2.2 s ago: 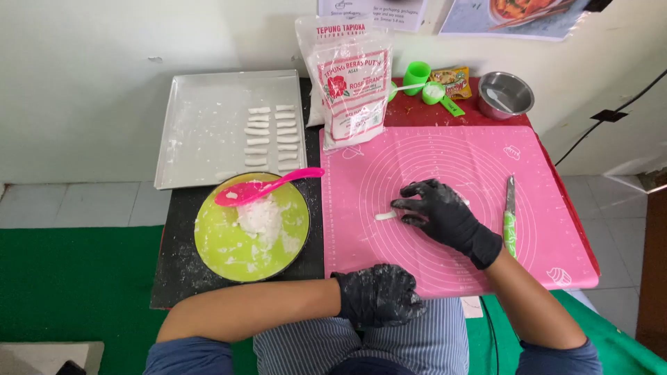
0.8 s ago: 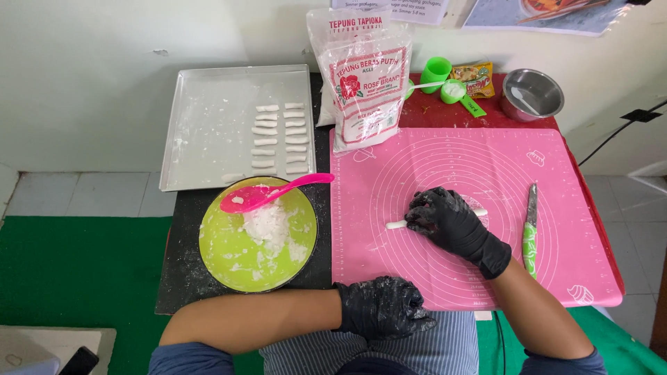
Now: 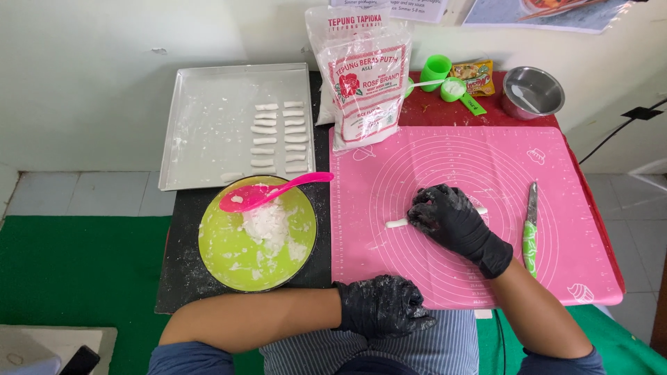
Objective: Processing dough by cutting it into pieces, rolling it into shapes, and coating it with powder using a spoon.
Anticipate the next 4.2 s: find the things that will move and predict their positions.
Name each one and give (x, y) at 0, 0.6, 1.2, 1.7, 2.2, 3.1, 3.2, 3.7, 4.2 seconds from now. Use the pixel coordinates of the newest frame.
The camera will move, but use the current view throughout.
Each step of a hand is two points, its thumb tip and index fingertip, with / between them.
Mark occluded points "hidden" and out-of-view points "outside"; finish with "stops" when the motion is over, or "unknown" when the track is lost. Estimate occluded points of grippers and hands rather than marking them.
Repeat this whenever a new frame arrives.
white dough piece: (396, 223) (396, 223) (396, 223) (396, 223) (398, 226) (403, 233) (403, 232) (398, 234) (395, 194)
left hand: (426, 323)/(412, 314) (425, 321)/(417, 316) (421, 320)/(418, 318) (416, 318)/(421, 317) (427, 322)/(416, 311) (427, 320)/(414, 312) (425, 318)/(420, 315) (425, 318)/(413, 312) (419, 322)/(438, 320)
right hand: (412, 218)/(413, 207) (408, 216)/(409, 210) (409, 217)/(409, 210) (411, 215)/(400, 203) (403, 234)/(387, 216) (426, 238)/(405, 225) (420, 234)/(405, 218) (399, 239)/(396, 226) (397, 186)/(385, 187)

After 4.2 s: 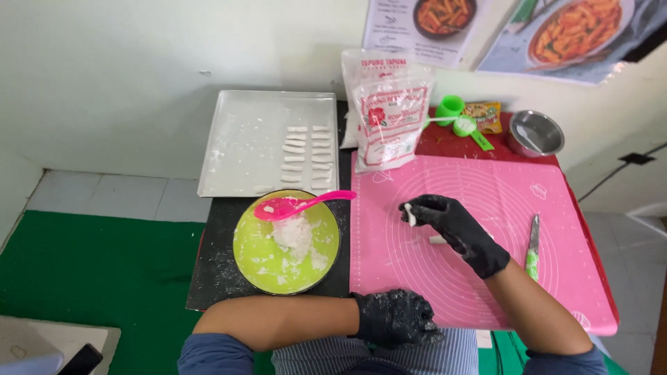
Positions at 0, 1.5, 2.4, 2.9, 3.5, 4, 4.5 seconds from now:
white dough piece: (411, 215) (276, 179) (268, 181) stops
left hand: (426, 335)/(444, 334) (447, 314)/(456, 312) (441, 313)/(453, 309) (435, 328)/(441, 320) (426, 337)/(433, 335) (425, 334)/(444, 334) (431, 332)/(449, 333)
right hand: (413, 207)/(401, 208) (278, 173)/(274, 172) (275, 179)/(277, 178) (294, 157)/(288, 151) (439, 201)/(422, 190) (448, 248)/(437, 225) (439, 247)/(430, 227)

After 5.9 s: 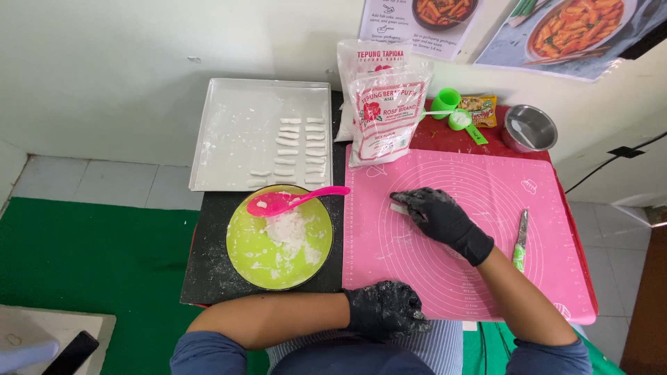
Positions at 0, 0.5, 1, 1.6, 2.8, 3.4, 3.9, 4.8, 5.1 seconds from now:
right hand: (403, 210)/(391, 196) (408, 215)/(411, 200) (410, 212)/(412, 204) (417, 207)/(410, 192) (389, 204)/(389, 179) (388, 247)/(387, 217) (420, 178)/(406, 163) (414, 217)/(414, 198) (414, 214)/(415, 200)

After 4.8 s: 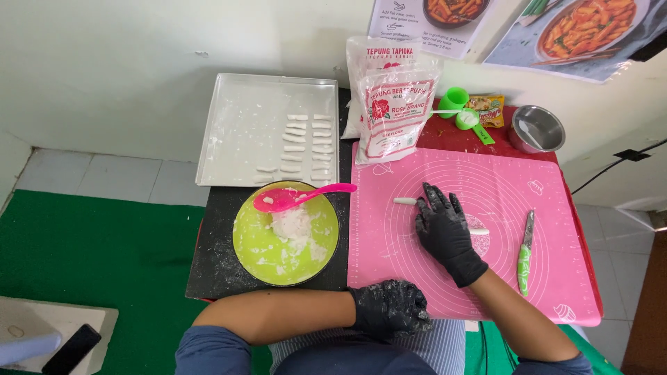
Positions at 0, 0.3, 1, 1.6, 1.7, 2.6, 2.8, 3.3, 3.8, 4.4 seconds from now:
white dough piece: (404, 201) (404, 201) (404, 201) (398, 202) (398, 206) (407, 190) (404, 190) (408, 179) (389, 175) (274, 148)
right hand: (419, 216)/(420, 198) (420, 213)/(420, 200) (418, 216)/(416, 202) (394, 234)/(398, 201) (392, 244)/(397, 210) (422, 190)/(416, 165) (406, 198)/(403, 176) (408, 180)/(409, 174) (404, 165)/(386, 164) (277, 145)/(272, 139)

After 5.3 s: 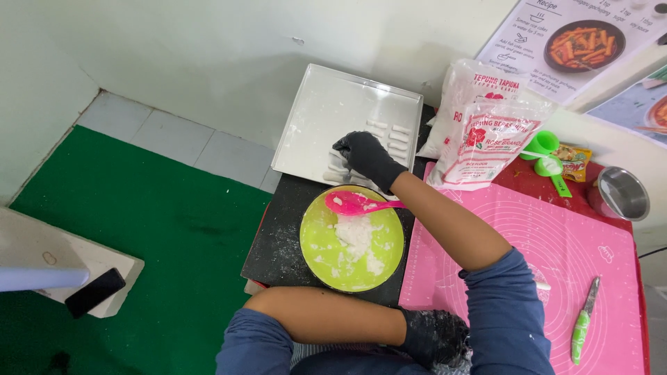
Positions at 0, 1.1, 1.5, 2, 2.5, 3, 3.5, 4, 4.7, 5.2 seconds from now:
left hand: (459, 367)/(478, 367) (451, 368)/(454, 361) (462, 370)/(456, 367) (467, 369)/(476, 369) (473, 372)/(482, 370) (467, 365)/(478, 370) (472, 368)/(474, 367) (471, 366)/(482, 368) (483, 371)/(475, 368) (482, 370)/(467, 363)
right hand: (340, 151)/(336, 148) (364, 149)/(351, 137) (512, 192)/(502, 171) (556, 287)/(544, 265) (506, 281)/(504, 261) (541, 252)/(538, 239) (557, 296)/(538, 270) (531, 289)/(524, 270) (520, 288)/(517, 272) (527, 301)/(518, 290)

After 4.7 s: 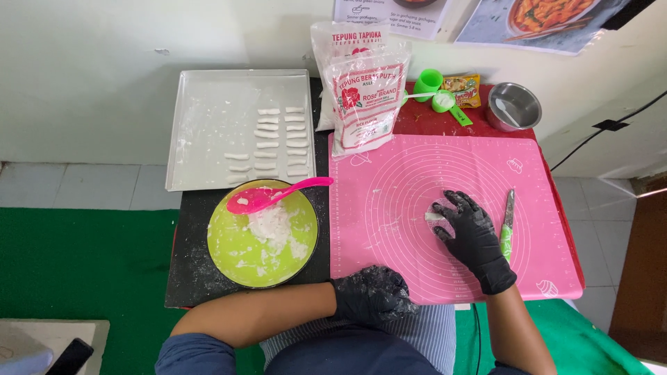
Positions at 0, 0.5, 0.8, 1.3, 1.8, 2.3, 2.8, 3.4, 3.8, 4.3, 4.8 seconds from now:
white dough piece: (453, 216) (455, 215) (455, 215) hidden hidden hidden (456, 175) (330, 152) (246, 134) (252, 141) (248, 144)
left hand: (408, 313)/(403, 312) (409, 312)/(397, 310) (407, 312)/(401, 312) (408, 314)/(407, 311) (404, 311)/(417, 314) (405, 307)/(410, 312) (401, 308)/(412, 313) (405, 313)/(396, 311) (405, 311)/(404, 308) (410, 312)/(411, 310) (410, 311)/(413, 308)
right hand: (439, 225)/(433, 211) (444, 235)/(434, 227) (470, 222)/(456, 203) (449, 246)/(450, 216) (448, 193)/(445, 166) (449, 200)/(439, 184) (466, 169)/(455, 165) (346, 142)/(326, 137) (243, 122)/(244, 122) (247, 131)/(247, 132) (259, 135)/(242, 138)

